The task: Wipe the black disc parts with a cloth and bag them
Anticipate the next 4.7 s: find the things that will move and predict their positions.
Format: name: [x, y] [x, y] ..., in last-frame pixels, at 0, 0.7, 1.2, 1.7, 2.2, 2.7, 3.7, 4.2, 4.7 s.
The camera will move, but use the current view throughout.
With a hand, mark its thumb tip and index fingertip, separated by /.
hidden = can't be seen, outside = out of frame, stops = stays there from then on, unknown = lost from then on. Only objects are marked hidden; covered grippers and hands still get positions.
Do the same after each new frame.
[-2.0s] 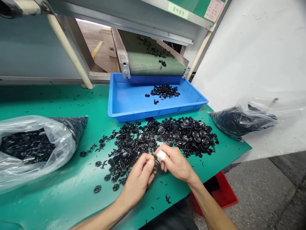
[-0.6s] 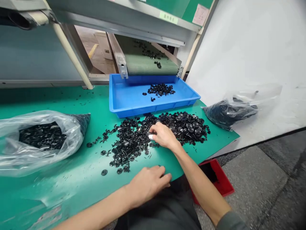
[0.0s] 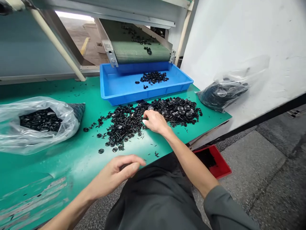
handful of black discs: hidden hidden hidden [135, 142] [134, 144] [127, 136] [134, 135] [136, 134] [124, 129]
black plastic disc: hidden hidden [152, 118] [143, 133] [141, 137] [131, 130] hidden hidden hidden
black plastic disc: hidden hidden hidden hidden hidden hidden [142, 126] [141, 130] [127, 123]
left hand: [140, 165]/[145, 168] [175, 142]/[181, 146] [148, 119]/[149, 123] [142, 130]/[139, 140] [138, 131]/[138, 144] [131, 124]/[135, 127] [140, 124]/[137, 132] [140, 123]/[139, 133] [127, 117]/[130, 119]
right hand: [145, 121]/[144, 120] [157, 107]/[150, 103] [153, 121]/[154, 117] [149, 137]/[138, 133] [144, 139]/[138, 140] [155, 122]/[149, 124] [146, 131]/[138, 126] [147, 125]/[141, 128] [146, 117]/[143, 117]

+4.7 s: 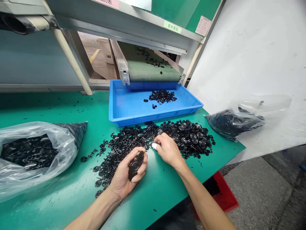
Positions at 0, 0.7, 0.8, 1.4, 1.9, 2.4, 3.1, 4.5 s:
handful of black discs: [136, 165] [142, 172] [142, 172] [145, 177] [144, 168] [139, 173] [149, 177] [151, 176]
black plastic disc: hidden [152, 155] [151, 159] [154, 164] [149, 159] hidden hidden hidden
black plastic disc: hidden hidden hidden hidden hidden [161, 145] [155, 166] hidden
left hand: [140, 150]/[144, 151] [149, 152]/[151, 160] [151, 155]/[149, 163] [151, 156]/[150, 166] [149, 155]/[151, 153] [148, 152]/[149, 158] [155, 159]/[154, 174] [160, 164]/[155, 176]
right hand: [157, 144]/[154, 143] [163, 157]/[154, 160] [162, 162]/[152, 165] [160, 165]/[150, 159] [169, 145]/[164, 142] [169, 146]/[162, 141] [160, 163]/[150, 163] [167, 171]/[160, 170]

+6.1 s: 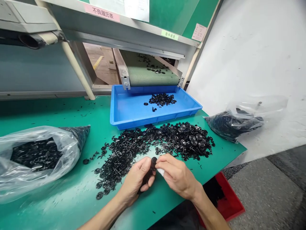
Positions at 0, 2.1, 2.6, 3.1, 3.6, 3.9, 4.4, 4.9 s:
left hand: [152, 158]/[153, 171] [261, 93]/[264, 96] [154, 126]/[159, 128] [141, 137]/[149, 138] [146, 131]/[154, 128] [147, 140]/[158, 141] unknown
right hand: [166, 169]/[153, 171] [161, 160]/[161, 155] [160, 165]/[153, 169] [164, 132]/[157, 129] [173, 134]/[165, 132] [169, 141]/[161, 140] [170, 148]/[162, 149] [168, 160]/[166, 157]

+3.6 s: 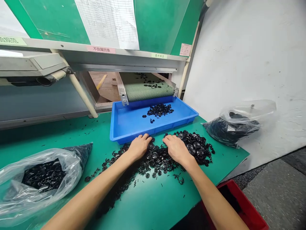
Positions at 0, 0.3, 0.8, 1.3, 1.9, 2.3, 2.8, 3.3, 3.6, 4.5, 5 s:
handful of black discs: hidden hidden hidden hidden hidden hidden hidden hidden [145, 192] [148, 189] [155, 192]
black plastic disc: hidden hidden hidden [162, 162] [157, 175] [156, 186] [154, 198] hidden hidden hidden hidden
black plastic disc: hidden hidden hidden hidden hidden hidden hidden hidden [161, 159] [157, 183] [157, 191]
left hand: [145, 143]/[152, 139] [146, 153]/[157, 153] unknown
right hand: [170, 144]/[163, 143] [166, 152]/[159, 151] [167, 159]/[160, 161] [165, 172]/[162, 169] [161, 181]/[154, 170] [159, 189]/[152, 184] [162, 198]/[157, 193] [169, 158]/[162, 159] [168, 160]/[160, 156] [162, 178]/[154, 179] [162, 186]/[156, 192]

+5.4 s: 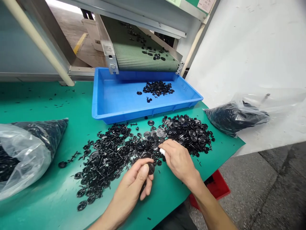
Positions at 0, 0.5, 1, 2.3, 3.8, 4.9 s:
handful of black discs: [146, 179] [148, 176] [142, 179] [136, 186] [148, 178] [152, 181]
left hand: [150, 164]/[153, 162] [154, 166]/[154, 171] [148, 161]/[152, 166] [142, 164]/[145, 171] [149, 165]/[152, 166] [155, 168]/[150, 186]
right hand: [166, 149]/[159, 148] [164, 147]/[153, 145] [161, 155]/[154, 151] [163, 158]/[149, 150] [166, 153]/[158, 154] [160, 171]/[154, 177]

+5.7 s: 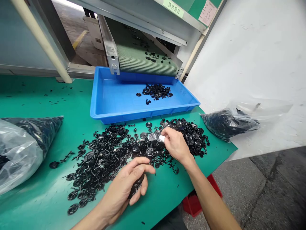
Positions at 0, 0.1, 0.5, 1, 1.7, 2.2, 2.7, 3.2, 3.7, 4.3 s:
handful of black discs: [137, 185] [140, 184] [146, 184] [144, 177] [136, 185] [137, 178] [143, 179] [144, 180] [147, 181] [134, 181]
black plastic disc: hidden hidden hidden hidden hidden [144, 166] [151, 174] [153, 181] [149, 180] [140, 173]
left hand: [147, 162]/[149, 165] [148, 163]/[150, 163] [150, 166]/[147, 185] [148, 163]/[150, 164] [146, 162]/[148, 164] [148, 163]/[148, 167] [153, 169]/[152, 177] [156, 174]/[152, 184] [150, 169]/[151, 177] [145, 162]/[144, 161]
right hand: [168, 137]/[161, 135] [169, 143]/[159, 136] [158, 174]/[148, 175] [161, 141]/[153, 137] [153, 137]/[143, 135] [157, 174]/[142, 162] [158, 174]/[148, 171] [166, 185]/[157, 184] [157, 175]/[151, 175] [164, 144]/[156, 146]

